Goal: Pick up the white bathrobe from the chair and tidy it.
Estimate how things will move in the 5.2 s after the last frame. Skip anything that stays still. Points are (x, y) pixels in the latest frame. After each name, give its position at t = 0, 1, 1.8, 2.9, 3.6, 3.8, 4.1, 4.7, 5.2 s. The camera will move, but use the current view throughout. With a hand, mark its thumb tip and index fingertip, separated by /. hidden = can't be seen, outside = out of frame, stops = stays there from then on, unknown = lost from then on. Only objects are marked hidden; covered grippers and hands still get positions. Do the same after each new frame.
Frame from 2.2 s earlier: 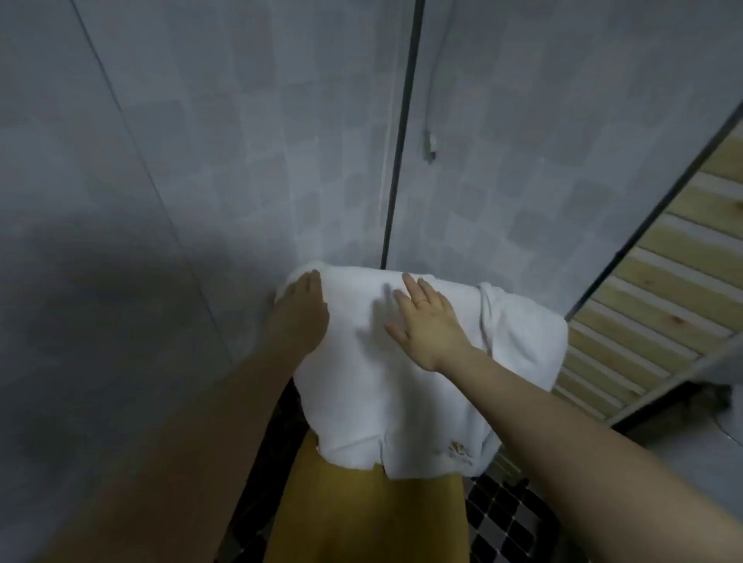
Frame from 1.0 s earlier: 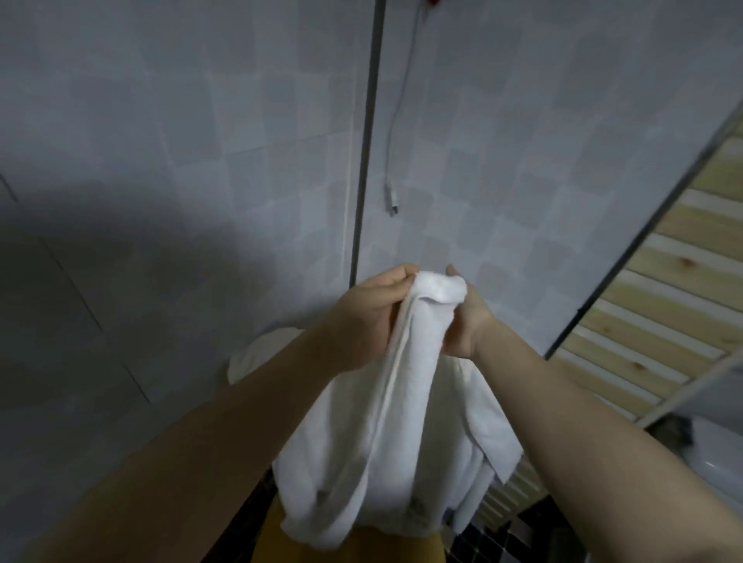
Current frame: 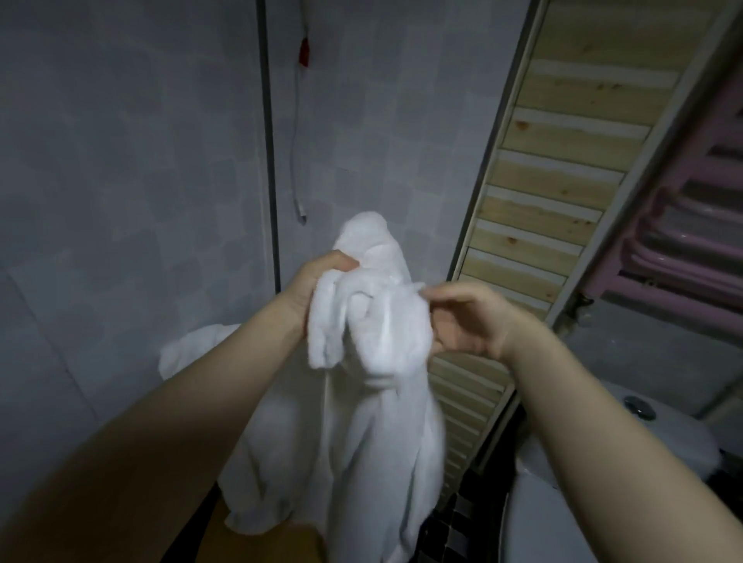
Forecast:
white bath towel with embroidered logo: (377, 400) (247, 497) (292, 459) (333, 470) (346, 477) (340, 461) (331, 481) (335, 491) (334, 482)
left hand: (358, 258)/(365, 268) (241, 307)/(251, 316) (298, 301)/(277, 284) (391, 320)/(393, 333) (372, 311)/(378, 331) (345, 297)/(363, 321) (314, 288)/(331, 310) (351, 349)/(353, 328) (304, 376)/(301, 355)
right hand: (411, 296)/(393, 318) (339, 319)/(343, 319) (345, 379)/(384, 359) (390, 298)/(373, 306) (406, 340)/(401, 332) (434, 340)/(432, 348) (347, 375)/(341, 350) (373, 320)/(358, 329) (381, 305)/(369, 306)

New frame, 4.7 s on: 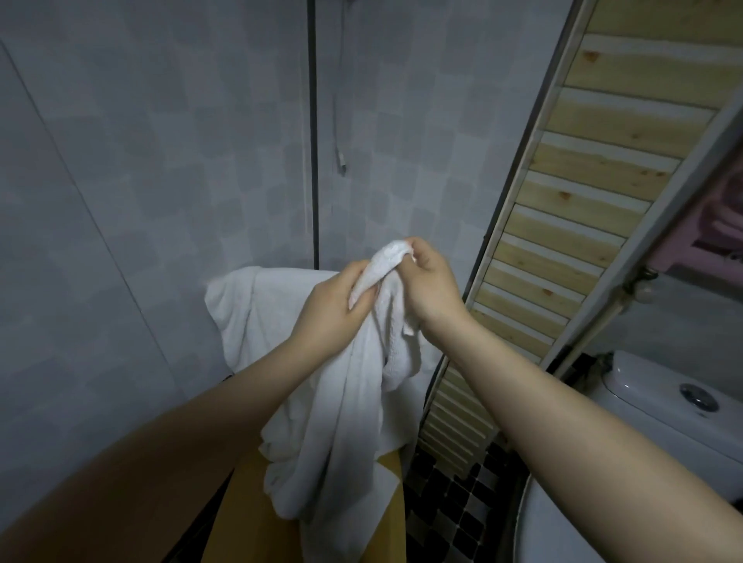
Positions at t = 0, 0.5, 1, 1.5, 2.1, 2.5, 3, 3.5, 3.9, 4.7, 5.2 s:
white bath towel with embroidered logo: (348, 406) (348, 401) (321, 372) (310, 367) (320, 385) (301, 369) (291, 358) (287, 384) (279, 395) (271, 401) (258, 402)
left hand: (375, 280)/(379, 262) (330, 308)/(329, 290) (329, 227)/(348, 244) (332, 212)/(343, 211) (355, 285)/(345, 284) (329, 278)/(339, 287) (312, 237)/(326, 242) (303, 343)/(296, 337) (286, 319)/(299, 327) (282, 338)/(304, 350) (277, 335)/(302, 345)
right hand: (399, 254)/(383, 259) (408, 239)/(395, 236) (372, 249)/(365, 234) (335, 280)/(331, 288) (359, 260)/(347, 272) (342, 250)/(345, 278) (333, 294)/(341, 309) (350, 297)/(334, 297) (328, 337)/(323, 329) (290, 340)/(296, 350) (276, 323)/(272, 335)

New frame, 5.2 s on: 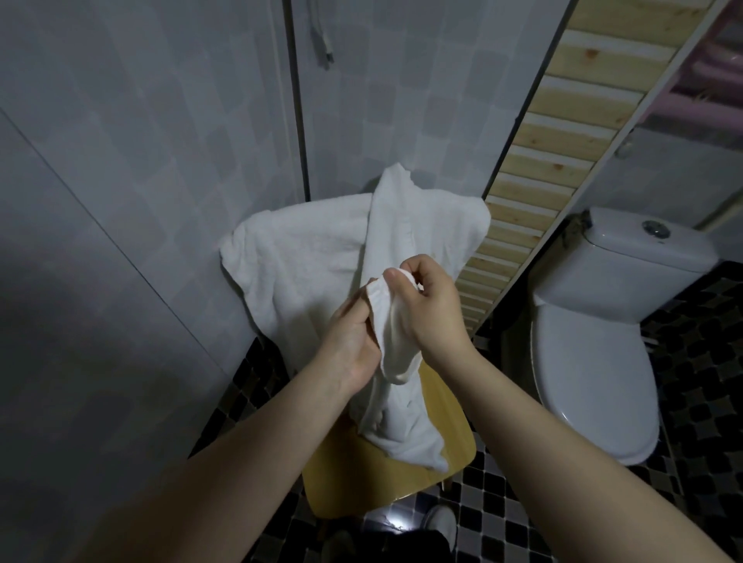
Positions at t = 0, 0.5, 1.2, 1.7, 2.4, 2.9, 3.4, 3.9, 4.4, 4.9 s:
white bath towel with embroidered logo: (397, 354) (385, 360) (379, 233) (378, 275) (410, 307) (389, 335) (383, 345) (363, 360) (378, 347) (378, 354)
left hand: (379, 282)/(398, 284) (358, 272)/(371, 274) outside outside (300, 53)/(316, 70) (287, 114)/(302, 120) (439, 168)/(408, 157) (402, 185)/(402, 181) (337, 171)/(346, 172) (332, 166)/(343, 172)
right hand: (387, 269)/(397, 283) (369, 277)/(376, 297) outside/(489, 35) (454, 153)/(466, 155) (465, 226)/(470, 227) (523, 224)/(512, 217) (445, 168)/(476, 172) (403, 206)/(413, 211) (426, 246)/(439, 252) (429, 276)/(434, 281)

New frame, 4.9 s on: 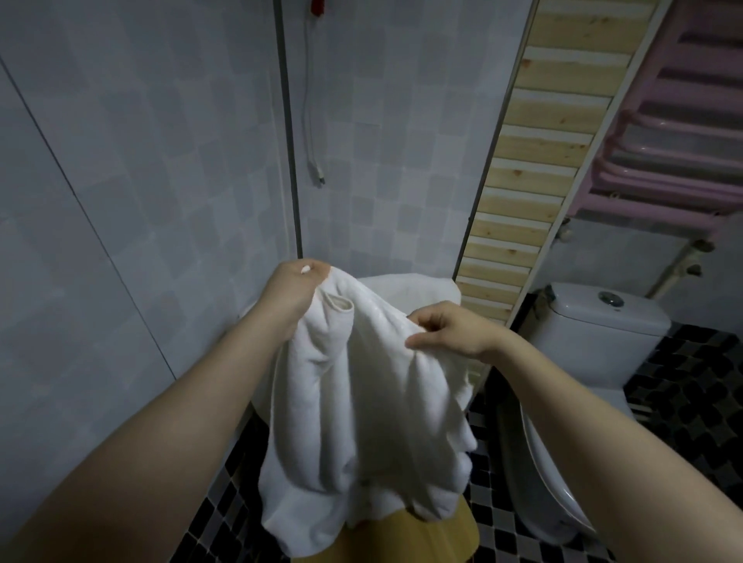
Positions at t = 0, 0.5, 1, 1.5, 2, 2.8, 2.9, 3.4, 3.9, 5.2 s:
white bath towel with embroidered logo: (366, 412) (367, 410) (366, 443) (355, 407) (373, 408) (384, 465) (381, 468) (396, 487) (419, 510) (526, 467)
left hand: (325, 262)/(333, 266) (289, 294)/(289, 296) (400, 338)/(394, 344) (320, 277)/(329, 267) (331, 304)/(338, 302) (366, 371)/(372, 381) (371, 390)/(377, 390) (374, 426)/(384, 415) (398, 435)/(416, 434) (419, 234)/(452, 248)
right hand: (404, 342)/(408, 347) (432, 295)/(446, 309) (381, 323)/(394, 323) (436, 353)/(441, 361) (475, 299)/(470, 296) (389, 393)/(386, 390) (391, 393)/(385, 390) (391, 435)/(396, 437) (398, 433)/(420, 445) (648, 297)/(642, 293)

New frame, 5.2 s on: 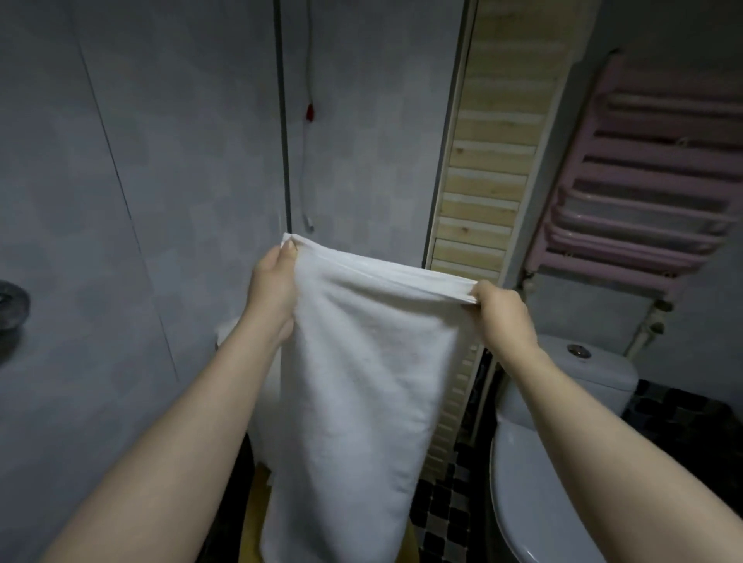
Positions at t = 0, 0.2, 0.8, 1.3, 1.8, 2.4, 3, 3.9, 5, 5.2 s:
white bath towel with embroidered logo: (360, 400) (362, 398) (370, 379) (337, 301) (343, 407) (327, 538) (333, 531) (331, 515) (334, 511) (335, 524)
left hand: (289, 239)/(309, 249) (302, 238)/(325, 246) (250, 215)/(282, 222) (272, 171)/(286, 177) (269, 349)/(281, 349) (261, 549)/outside (284, 520)/(273, 505) (312, 447)/(306, 454) (282, 528)/(292, 523) (294, 548)/(287, 542)
right hand: (475, 303)/(475, 301) (459, 310)/(473, 312) (440, 268)/(430, 258) (421, 200)/(430, 197) (422, 382)/(425, 375) (398, 548)/(393, 547) (378, 515)/(381, 495) (366, 452)/(370, 457) (400, 516)/(385, 513) (392, 534)/(392, 534)

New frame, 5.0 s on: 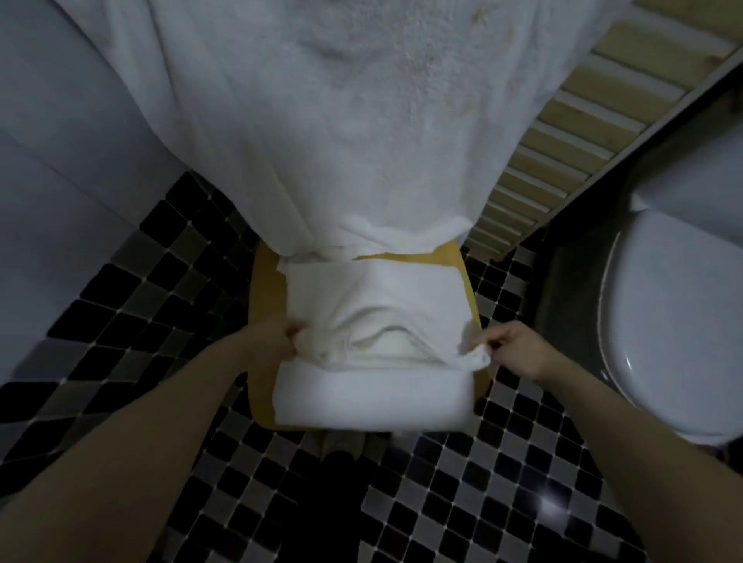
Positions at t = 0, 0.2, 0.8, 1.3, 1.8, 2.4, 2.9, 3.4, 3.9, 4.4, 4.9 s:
white bath towel with embroidered logo: (378, 342) (377, 352) (371, 356) (377, 369) (381, 349) (379, 339) (381, 333) (380, 342) (379, 349) (374, 361) (372, 368)
left hand: (296, 356)/(311, 348) (317, 378)/(307, 365) (310, 379)/(317, 376) (363, 340)/(359, 331) (335, 346)/(357, 321) (332, 279)/(351, 281) (314, 275)/(317, 277) (350, 304)/(351, 305) (336, 317)/(345, 317) (310, 411)/(346, 353) (314, 394)/(314, 392)
right hand: (487, 359)/(465, 359) (466, 376)/(463, 370) (442, 396)/(434, 372) (377, 383)/(382, 335) (439, 283)/(429, 285) (442, 246)/(432, 242) (453, 247)/(444, 240) (442, 252)/(429, 247) (435, 267)/(422, 263) (412, 304)/(420, 316) (380, 326)/(368, 276)

